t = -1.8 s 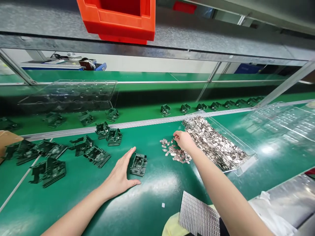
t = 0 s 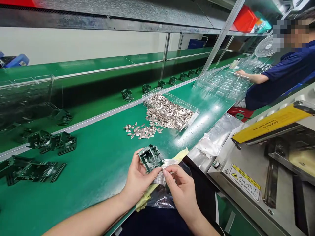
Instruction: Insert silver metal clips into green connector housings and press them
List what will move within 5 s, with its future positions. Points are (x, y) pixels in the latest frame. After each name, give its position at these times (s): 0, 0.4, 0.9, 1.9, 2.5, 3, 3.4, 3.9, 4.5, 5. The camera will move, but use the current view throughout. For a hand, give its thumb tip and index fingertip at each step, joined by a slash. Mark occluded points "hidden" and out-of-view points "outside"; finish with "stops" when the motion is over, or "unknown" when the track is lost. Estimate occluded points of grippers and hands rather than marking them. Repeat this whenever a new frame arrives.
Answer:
green connector housing: (151, 158) (159, 167) (161, 173) (169, 187) (164, 157) (165, 156) (165, 156) (168, 165) (174, 174) outside
left hand: (161, 165)/(149, 153) (165, 180)/(157, 158) (159, 174)/(159, 163) (170, 188)/(168, 177) (168, 159)/(160, 151) (168, 158)/(161, 151) (166, 158)/(160, 150) (167, 168)/(163, 157) (171, 176)/(168, 163) outside
right hand: (165, 172)/(163, 175) (169, 171)/(167, 173) (167, 173)/(166, 176) (171, 185)/(180, 190) (165, 184)/(162, 186) (163, 182)/(162, 186) (170, 185)/(168, 186) (178, 173)/(177, 171) (176, 172)/(181, 167) outside

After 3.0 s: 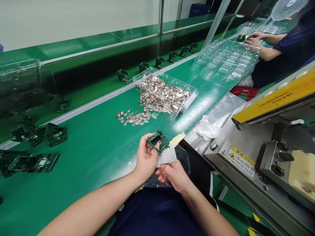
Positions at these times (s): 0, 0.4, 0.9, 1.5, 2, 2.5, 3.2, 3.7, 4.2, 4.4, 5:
green connector housing: (158, 142) (157, 141) (159, 151) (165, 160) hidden outside outside hidden hidden hidden hidden
green connector housing: hidden hidden hidden hidden outside outside (219, 174) (200, 131) (111, 80) (117, 79) (117, 79)
green connector housing: hidden hidden hidden hidden hidden hidden hidden (68, 95) (68, 95) (68, 95) (91, 120)
left hand: (161, 143)/(154, 136) (160, 143)/(154, 136) (160, 153)/(156, 142) (164, 161)/(161, 148) outside outside (221, 187)/(232, 167) (192, 137)/(197, 119) (115, 79)/(103, 75) (92, 84)/(81, 78) (93, 119)/(87, 111)
right hand: (158, 166)/(158, 169) (166, 168)/(164, 169) (171, 158)/(170, 155) (169, 157)/(175, 151) outside outside unknown

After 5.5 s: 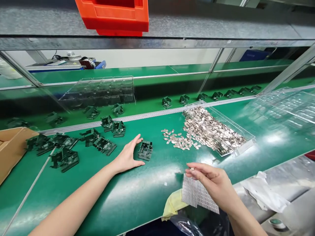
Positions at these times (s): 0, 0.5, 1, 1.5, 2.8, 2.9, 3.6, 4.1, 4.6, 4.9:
green connector housing: (145, 150) (180, 168) (187, 177) (195, 194) (200, 209) (203, 212) (207, 184) (206, 184) (209, 187) (212, 194)
small silver metal clip: (192, 169) (192, 192) (191, 201) (200, 201) hidden hidden hidden hidden hidden hidden
left hand: (143, 163)/(139, 136) (189, 183)/(178, 161) (199, 195)/(185, 173) (197, 204)/(193, 182) (201, 209)/(197, 195) (204, 208)/(200, 195) (209, 187)/(201, 175) (204, 183)/(202, 173) (208, 188)/(202, 176) (210, 197)/(205, 182)
right hand: (192, 171)/(187, 166) (196, 194)/(190, 195) (192, 203)/(187, 204) (205, 204)/(203, 206) (203, 209)/(210, 216) (211, 214)/(215, 218) (199, 210)/(192, 211) (193, 206)/(192, 211) (225, 224)/(221, 217) (218, 206)/(217, 203)

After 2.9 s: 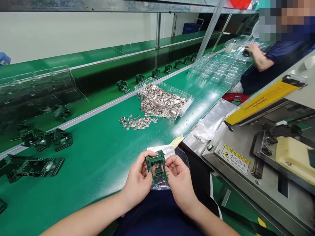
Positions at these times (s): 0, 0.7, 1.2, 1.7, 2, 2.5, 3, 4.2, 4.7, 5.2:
green connector housing: hidden hidden hidden hidden hidden hidden outside (221, 170) (204, 159) (112, 85)
green connector housing: (157, 167) (160, 145) (160, 145) (161, 147) (163, 150) (168, 156) (247, 195) outside hidden hidden
left hand: (158, 164)/(155, 156) (162, 146)/(156, 140) (160, 145)/(158, 139) (161, 148)/(156, 141) (162, 153)/(158, 144) (167, 158)/(163, 149) (236, 186)/(226, 158) (215, 181)/(229, 164) (204, 163)/(212, 154) (120, 88)/(110, 85)
right hand: (161, 165)/(167, 166) (160, 166)/(158, 171) (161, 166)/(162, 170) (176, 165)/(174, 163) (169, 156)/(168, 154) (169, 155)/(173, 155) (246, 216)/(256, 176) unknown

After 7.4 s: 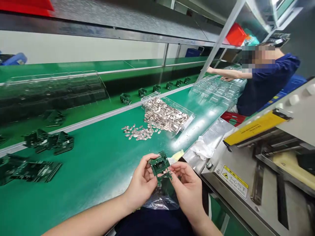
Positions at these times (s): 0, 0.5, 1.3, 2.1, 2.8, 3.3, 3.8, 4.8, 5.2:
green connector housing: (160, 167) (163, 173) (162, 175) (164, 177) (165, 184) (163, 153) (166, 158) (167, 161) (172, 169)
left hand: (164, 175)/(157, 158) (160, 175)/(158, 164) (161, 177)/(158, 167) (161, 180)/(160, 170) (164, 186)/(162, 175) (166, 157)/(160, 152) (169, 161)/(162, 159) (167, 164)/(162, 156) (168, 173)/(167, 161)
right hand: (169, 171)/(170, 167) (165, 174)/(169, 174) (166, 179)/(166, 179) (165, 179)/(168, 180) (165, 186)/(173, 188) (168, 188)/(165, 187) (164, 184)/(161, 187) (178, 178)/(176, 179) (172, 170)/(172, 172)

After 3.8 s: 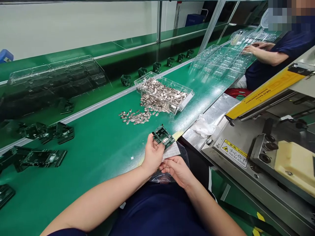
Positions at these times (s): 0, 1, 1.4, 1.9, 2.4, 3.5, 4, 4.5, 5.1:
green connector housing: hidden hidden hidden hidden outside (219, 161) (194, 118) (108, 81) (105, 79)
green connector housing: (163, 138) (164, 140) (168, 147) (178, 155) hidden hidden hidden hidden hidden
green connector housing: hidden hidden hidden hidden hidden hidden (74, 96) (74, 96) (95, 93)
left hand: (166, 139)/(160, 138) (163, 143)/(159, 136) (165, 150)/(164, 140) (175, 154)/(174, 144) outside (216, 171)/(220, 151) (188, 120)/(187, 108) (114, 83)/(102, 78) (94, 95)/(93, 91)
right hand: (163, 160)/(160, 164) (175, 155)/(174, 155) (169, 148)/(169, 150) (180, 163)/(187, 141) unknown

